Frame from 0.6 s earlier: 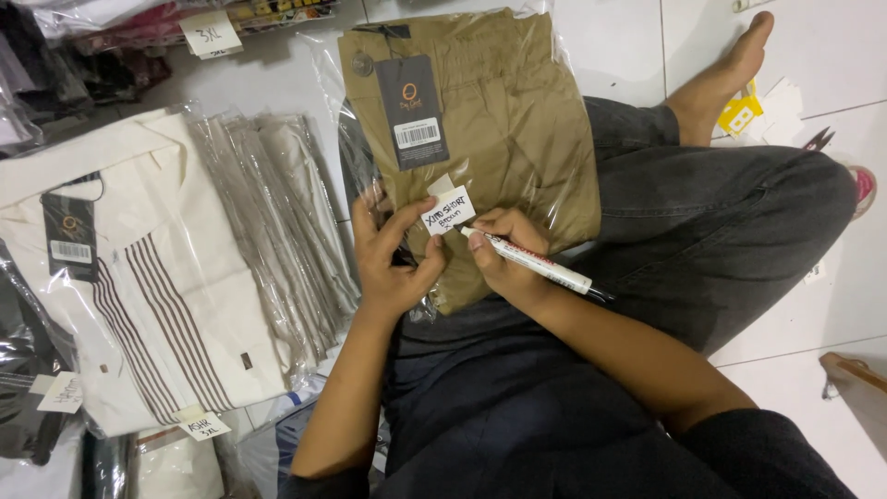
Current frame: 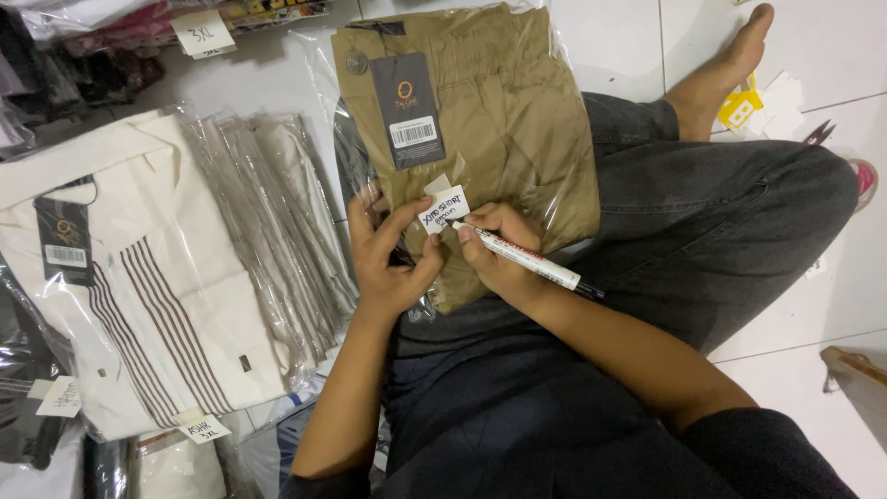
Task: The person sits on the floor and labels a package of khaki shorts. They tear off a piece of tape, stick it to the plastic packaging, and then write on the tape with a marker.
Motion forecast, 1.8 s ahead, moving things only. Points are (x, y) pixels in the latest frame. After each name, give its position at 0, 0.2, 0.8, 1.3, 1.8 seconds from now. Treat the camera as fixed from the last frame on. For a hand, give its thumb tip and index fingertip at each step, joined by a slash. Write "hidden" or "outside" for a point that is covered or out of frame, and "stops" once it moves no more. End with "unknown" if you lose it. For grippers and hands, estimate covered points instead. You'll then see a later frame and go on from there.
khaki shorts in clear plastic packaging: (464, 144) (464, 145) (467, 144) (485, 160) (480, 175)
white marker with black cap: (528, 259) (529, 261) (545, 259) (641, 211) (622, 179)
left hand: (437, 231)/(430, 205) (437, 233)/(431, 206) (439, 236)/(432, 207) (423, 228)/(371, 179) (421, 261)/(345, 218)
right hand: (460, 226)/(474, 232) (461, 224)/(476, 236) (483, 225)/(491, 231) (616, 140)/(625, 141) (577, 135)/(607, 138)

